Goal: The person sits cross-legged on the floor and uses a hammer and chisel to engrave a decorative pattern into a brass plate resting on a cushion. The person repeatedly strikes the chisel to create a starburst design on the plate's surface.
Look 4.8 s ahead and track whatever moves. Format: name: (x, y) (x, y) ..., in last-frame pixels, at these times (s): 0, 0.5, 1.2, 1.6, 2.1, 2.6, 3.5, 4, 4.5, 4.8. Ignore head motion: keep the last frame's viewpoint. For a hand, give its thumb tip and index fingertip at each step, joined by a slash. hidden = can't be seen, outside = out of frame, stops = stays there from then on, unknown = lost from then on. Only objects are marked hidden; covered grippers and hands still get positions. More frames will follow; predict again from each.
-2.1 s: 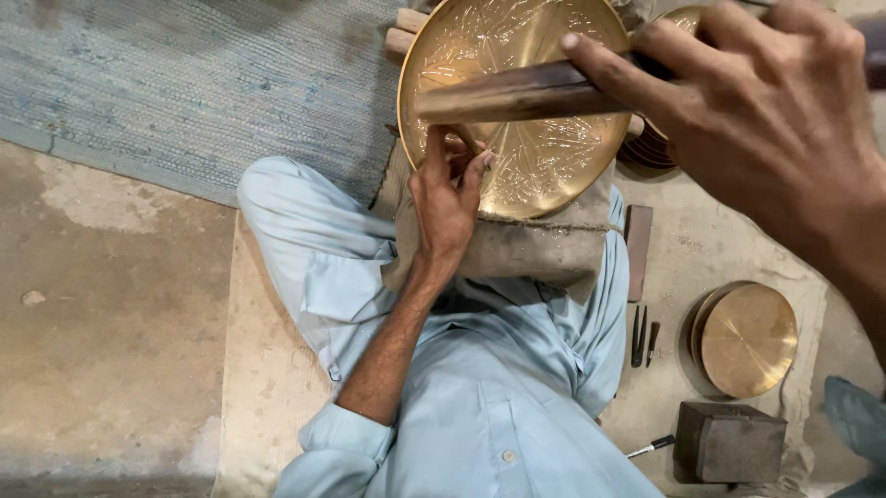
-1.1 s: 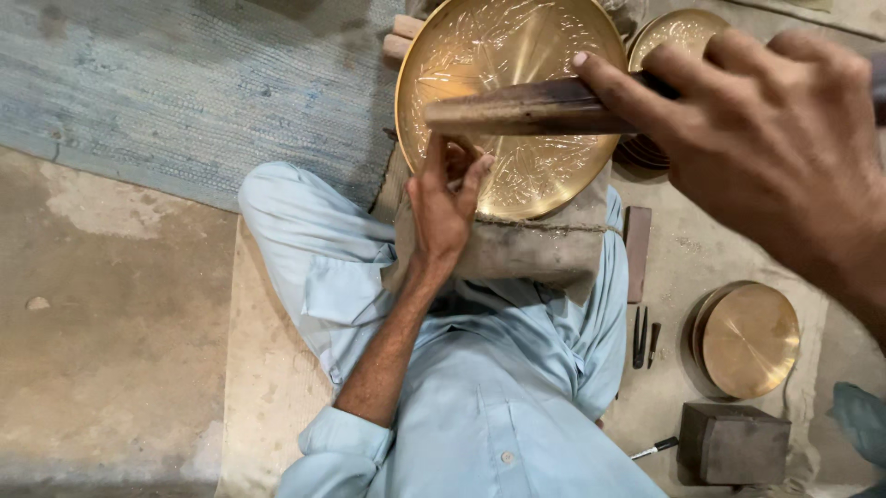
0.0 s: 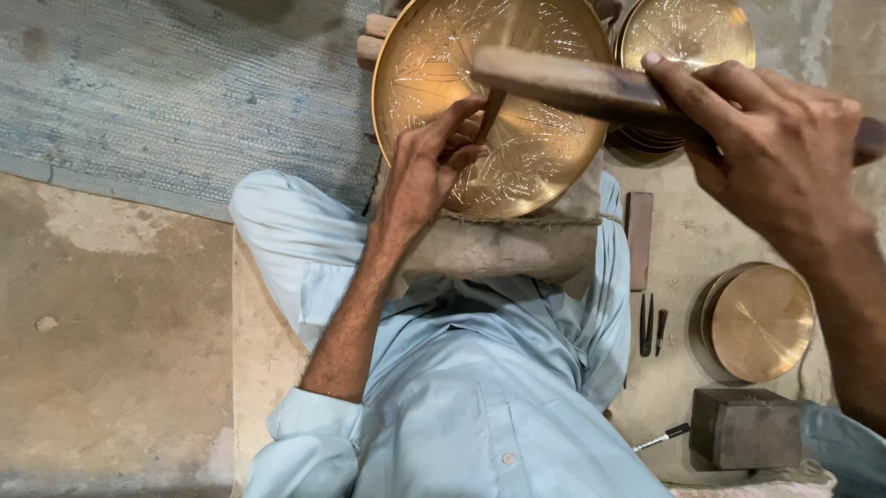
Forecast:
long wooden mallet stick: (678, 105) (679, 95) (678, 83) (672, 97) (655, 97) (672, 80) (639, 58) (622, 61) (616, 65) (580, 60)
small metal chisel: (489, 119) (489, 115) (489, 122) (491, 125) (492, 122) (486, 122) (448, 130) (432, 148) stops
left hand: (484, 146)/(490, 100) (481, 147)/(487, 98) (484, 153)/(485, 104) (482, 152)/(487, 109) (477, 152)/(490, 107) (482, 152)/(482, 102) (464, 156)/(438, 114) (461, 159)/(424, 131) (457, 155)/(423, 136) (456, 153)/(424, 134)
right hand: (686, 136)/(665, 69) (685, 128)/(672, 59) (679, 139)/(701, 45) (683, 139)/(688, 61) (667, 135)/(673, 62) (666, 127)/(674, 45) (645, 78)/(587, 30) (600, 82)/(518, 28) (592, 85)/(525, 36) (577, 79)/(522, 25)

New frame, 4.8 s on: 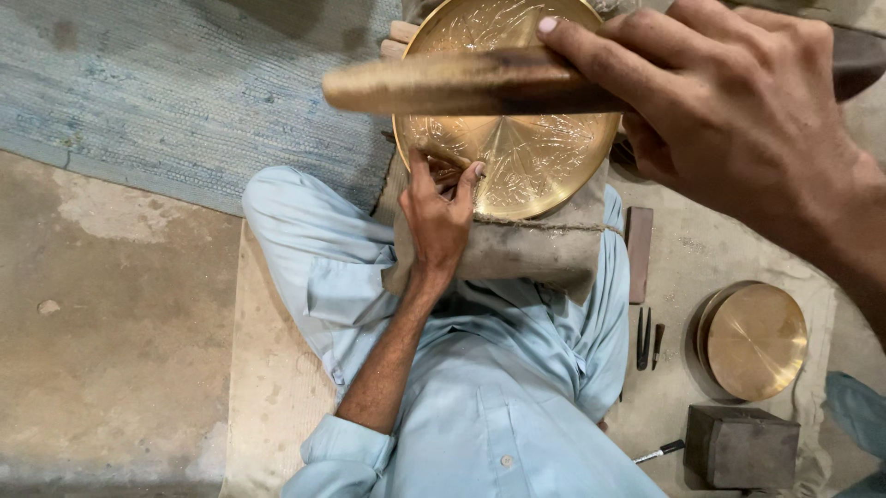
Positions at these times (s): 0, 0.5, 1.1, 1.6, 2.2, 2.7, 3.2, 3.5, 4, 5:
long wooden mallet stick: (609, 77) (592, 81) (692, 128) (667, 151) (652, 216) (687, 161) (699, 132) (688, 154) (692, 147) (697, 137)
small metal chisel: (447, 156) (449, 156) (492, 136) (522, 144) (532, 155) (513, 136) (512, 136) (509, 137) (479, 137) (501, 146)
left hand: (475, 163)/(444, 144) (476, 164)/(452, 147) (499, 171)/(487, 132) (508, 175)/(520, 128) (519, 177)/(550, 153) (506, 170)/(511, 120) (500, 168)/(508, 123) (504, 167)/(510, 121) (487, 167)/(471, 119) (500, 177)/(493, 124)
right hand: (604, 96)/(557, 44) (594, 78)/(539, 47) (684, 135)/(661, 69) (685, 182)/(694, 141) (670, 263)/(680, 202) (685, 207)/(713, 143) (698, 168)/(711, 101) (695, 168)/(695, 110) (709, 176)/(691, 109) (677, 150)/(665, 103)

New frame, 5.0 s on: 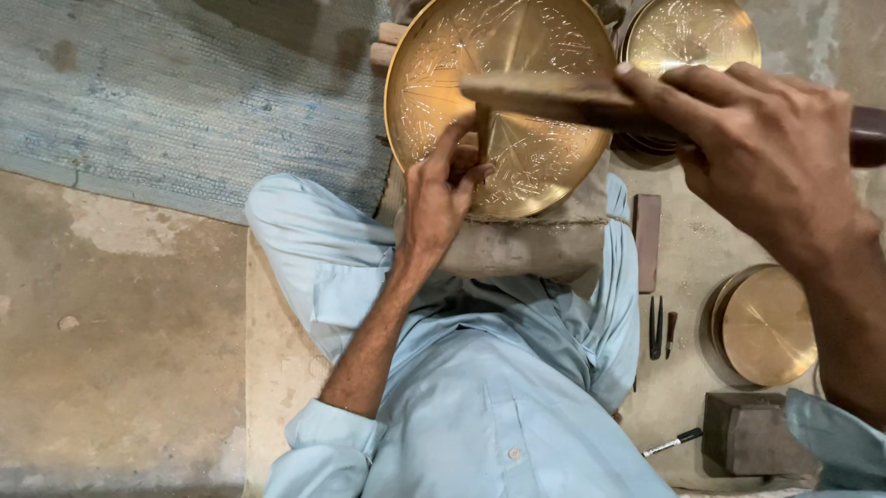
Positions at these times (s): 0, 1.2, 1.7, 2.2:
long wooden mallet stick: (678, 116) (667, 148) (666, 147) (657, 87)
small metal chisel: (483, 136) (504, 142) (484, 139) (478, 135)
left hand: (485, 167)/(473, 113) (488, 176)/(501, 117) (485, 174)/(482, 121) (481, 167)/(477, 122)
right hand: (660, 131)/(643, 83) (672, 164)/(671, 116) (674, 174)/(641, 120) (669, 130)/(652, 63)

